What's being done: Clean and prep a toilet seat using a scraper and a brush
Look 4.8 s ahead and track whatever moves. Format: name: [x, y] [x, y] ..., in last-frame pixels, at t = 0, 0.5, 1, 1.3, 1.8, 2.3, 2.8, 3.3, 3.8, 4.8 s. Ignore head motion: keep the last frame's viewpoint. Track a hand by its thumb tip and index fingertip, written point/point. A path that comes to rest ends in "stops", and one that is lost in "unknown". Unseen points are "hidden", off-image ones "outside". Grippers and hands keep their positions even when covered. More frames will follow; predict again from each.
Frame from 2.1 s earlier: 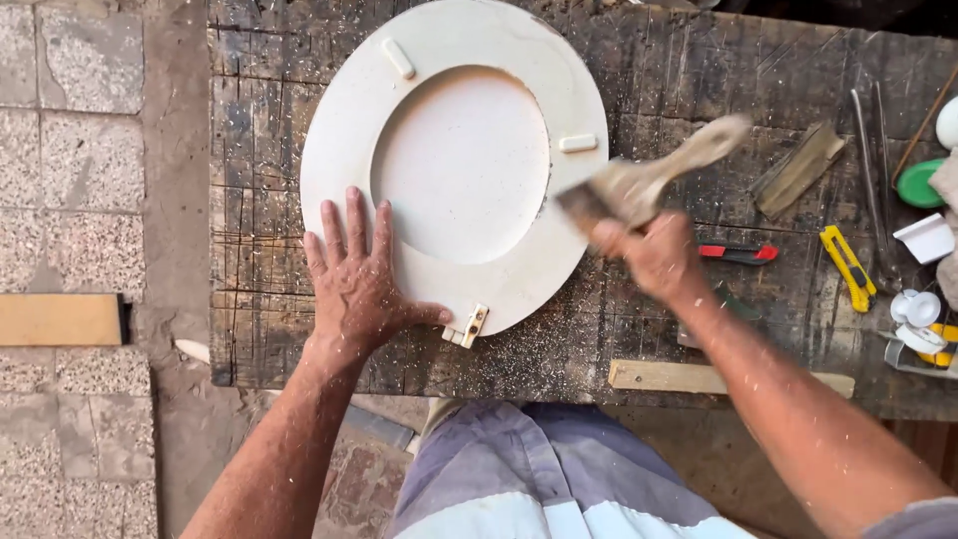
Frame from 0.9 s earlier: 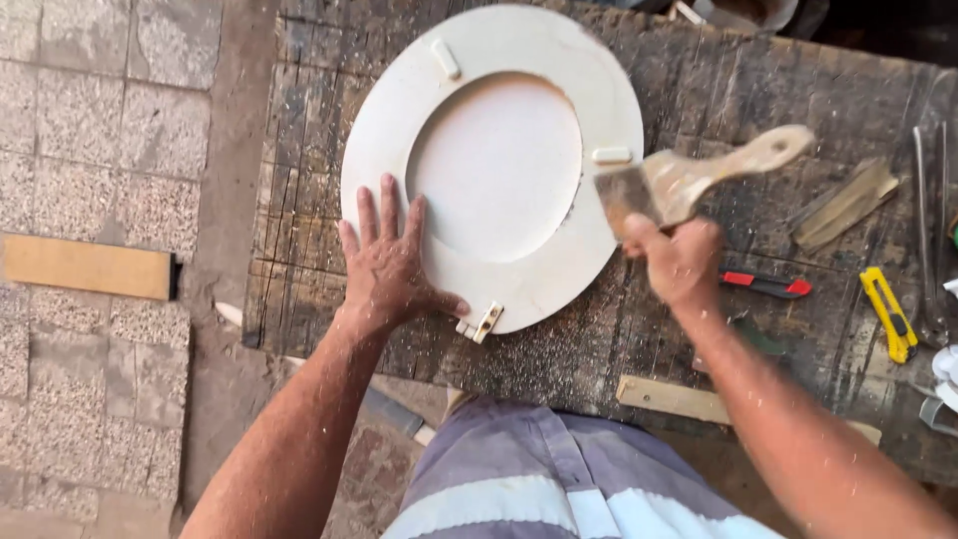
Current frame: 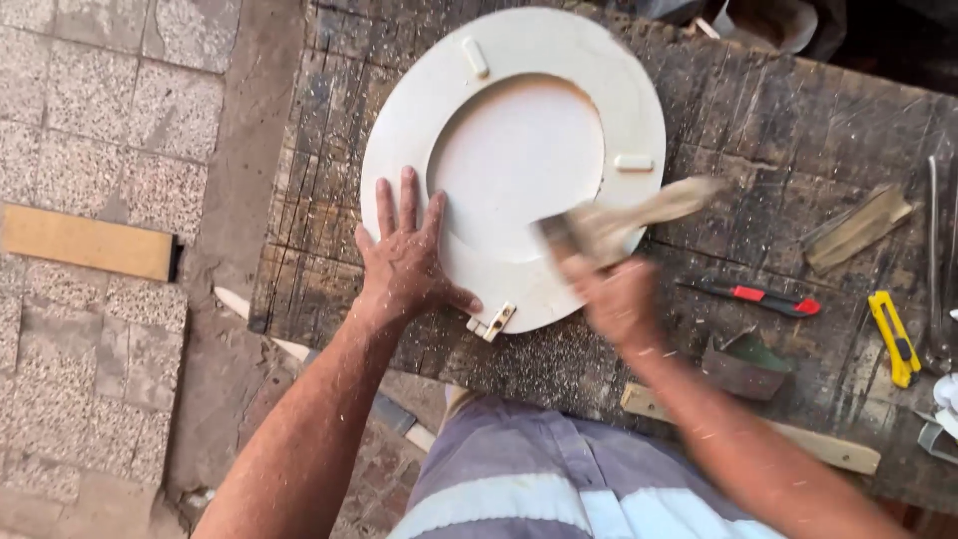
wooden-handled metal scraper: [617, 223] [586, 231] [676, 172] [611, 200] [661, 200] [595, 219] [672, 220] [591, 268] [574, 289] [600, 290]
right hand: [585, 252]/[590, 274] [566, 254]/[570, 276] [612, 229]/[618, 247] [566, 244]/[572, 260] [599, 236]/[598, 251] [558, 248]/[559, 261] [600, 268]/[603, 298] [559, 284]/[559, 305] [547, 309]/[550, 324] [567, 309]/[567, 338]

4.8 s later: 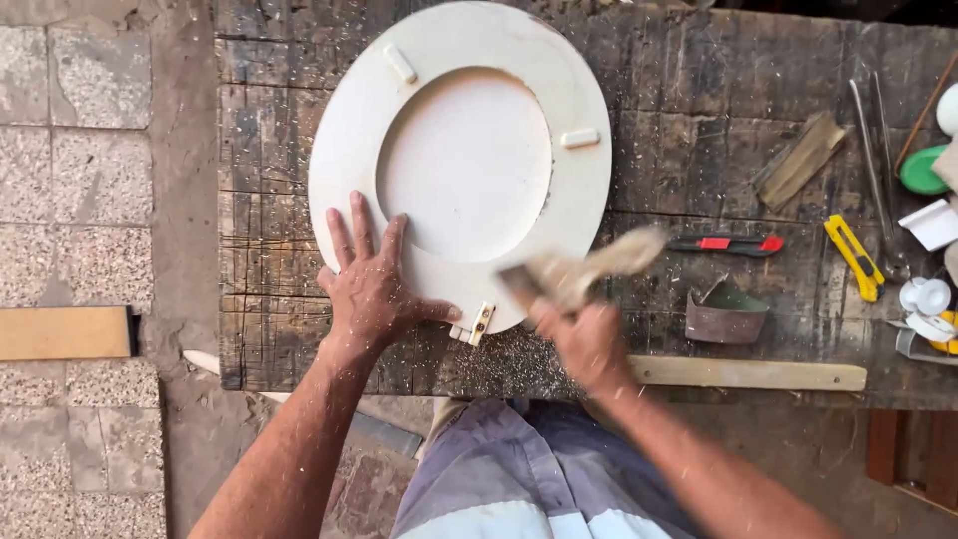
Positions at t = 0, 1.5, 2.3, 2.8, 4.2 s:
wooden-handled metal scraper: [576, 271] [654, 270] [658, 190] [665, 184] [670, 220]
left hand: [466, 326]/[399, 220] [565, 302]/[557, 285] [503, 331]/[480, 282] [504, 327]/[478, 282] [488, 350]/[466, 291]
right hand: [548, 298]/[555, 326] [595, 300]/[600, 276] [611, 231]/[620, 206] [597, 222]/[608, 232] [600, 258]/[624, 260]

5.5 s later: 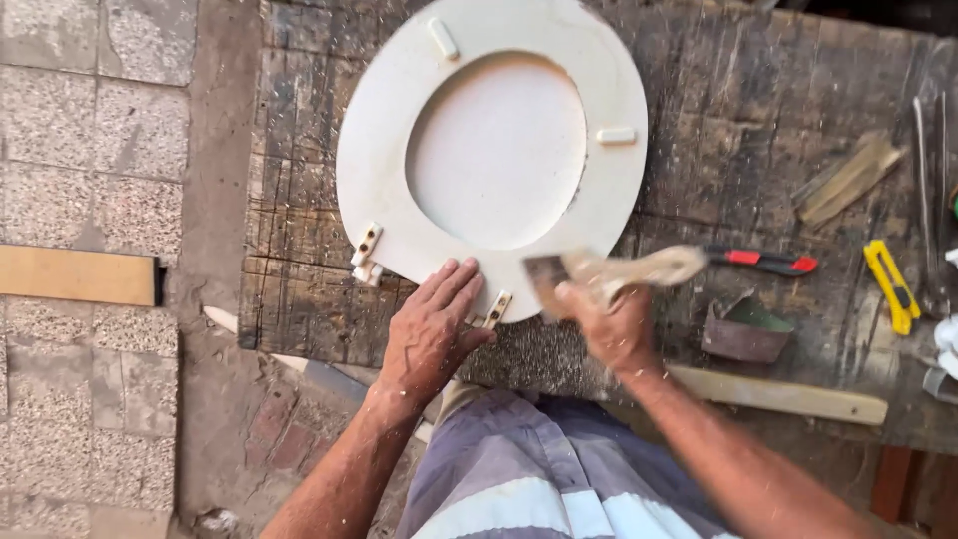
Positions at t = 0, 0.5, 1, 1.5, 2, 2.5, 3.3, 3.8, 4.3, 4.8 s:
white toilet seat with lid: [493, 154] [492, 154] [492, 152] [490, 152] [493, 149] [486, 151] [489, 155] [486, 167] [488, 166] [478, 192]
wooden-handled metal scraper: [606, 275] [616, 302] [605, 319] [600, 321] [641, 223] [542, 243] [486, 250] [748, 136] [764, 163] [780, 119]
left hand: [495, 343]/[478, 281] [495, 341]/[478, 279] [494, 337]/[477, 279] [494, 339]/[478, 283] [496, 332]/[490, 302] [496, 329]/[490, 307] [437, 335]/[419, 326] [459, 286]/[444, 291] [473, 243]/[423, 272] [443, 254]/[379, 266]
right hand: [565, 283]/[575, 285] [562, 299]/[578, 304] [546, 315]/[566, 306] [551, 311]/[569, 310] [555, 244]/[570, 252] [513, 266]/[518, 257] [463, 286]/[460, 262] [673, 165]/[694, 137] [691, 189]/[709, 167] [704, 153]/[729, 119]

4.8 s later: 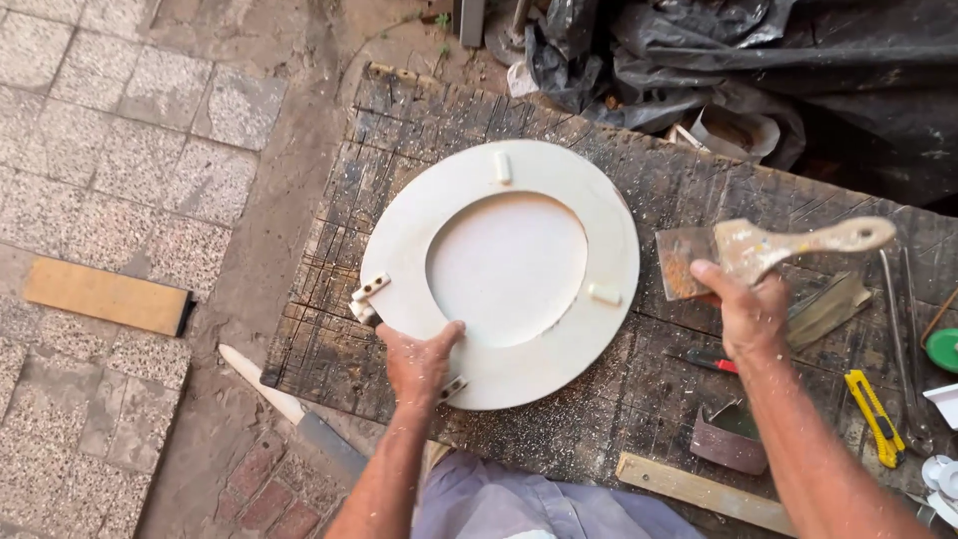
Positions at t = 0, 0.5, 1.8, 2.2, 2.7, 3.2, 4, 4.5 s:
wooden-handled metal scraper: [760, 250] [652, 282] [609, 119] [566, 126] [647, 119] [588, 117] [572, 125] [595, 129]
left hand: [463, 323]/[404, 326] [435, 316]/[391, 305] [444, 305]/[394, 311] stops
right hand: [697, 269]/[719, 244] [605, 307]/[620, 288] [557, 145]/[571, 153] [530, 158]/[542, 163] [591, 148]/[603, 149] [547, 148]/[557, 154] [538, 152]/[544, 157] [545, 162]/[559, 164]

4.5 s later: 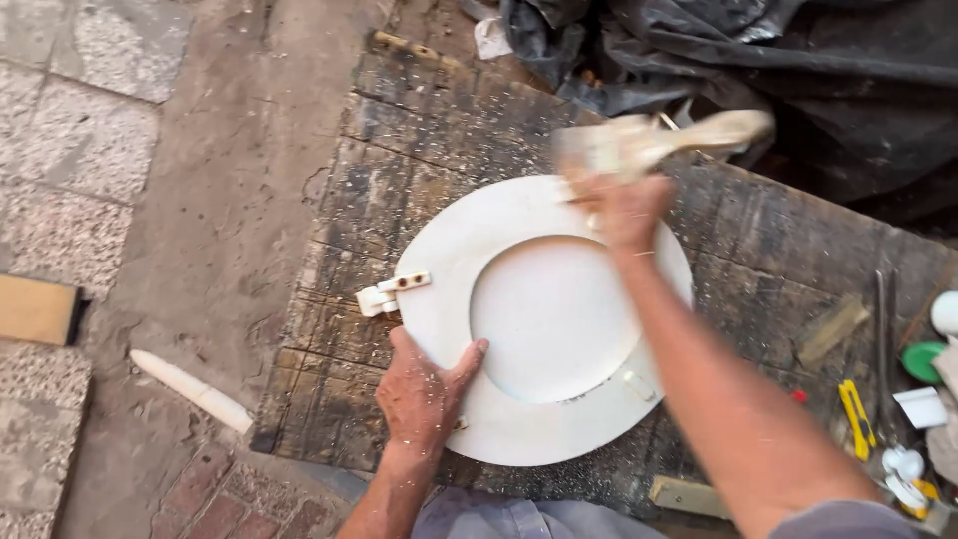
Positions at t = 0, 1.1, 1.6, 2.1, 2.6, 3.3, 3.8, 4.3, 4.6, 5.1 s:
white toilet seat with lid: [548, 319] [525, 332] stops
wooden-handled metal scraper: [647, 147] [681, 177] [660, 189] [676, 188] [678, 186] [685, 180] [669, 192] [646, 196] [636, 194] [624, 189]
left hand: [484, 347]/[416, 354] [449, 326]/[389, 306] [451, 308]/[388, 300] stops
right hand: [585, 179]/[598, 181] [629, 215]/[635, 195] [622, 221]/[630, 210] [623, 216]/[629, 207] [628, 215]/[632, 195] [630, 217]/[635, 222] [625, 218]/[628, 221] [618, 227]/[620, 238] [603, 232]/[610, 230] [597, 225]/[601, 235]

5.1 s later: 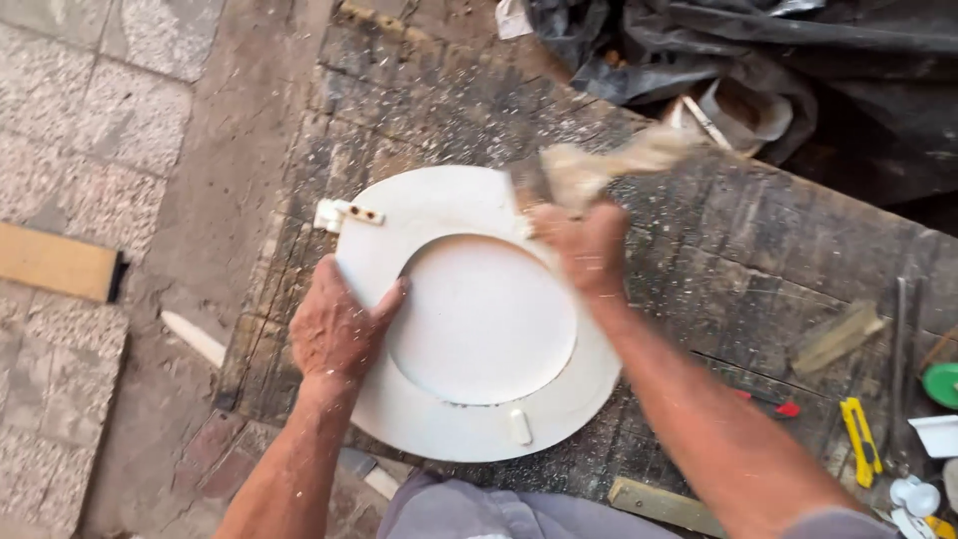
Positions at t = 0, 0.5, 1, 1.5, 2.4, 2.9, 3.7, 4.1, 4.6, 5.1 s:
wooden-handled metal scraper: [590, 171] [648, 167] [595, 154] [616, 156] [582, 140] [644, 165] [670, 186] [646, 182] [559, 191] [623, 213]
right hand: [559, 208]/[566, 219] [585, 200]/[590, 214] [542, 200]/[552, 189] [555, 195]/[564, 194] [533, 184]/[536, 188] [572, 197]/[578, 209] [596, 224]/[596, 236] [572, 218]/[574, 233] [524, 221]/[531, 225] [553, 237]/[561, 238]

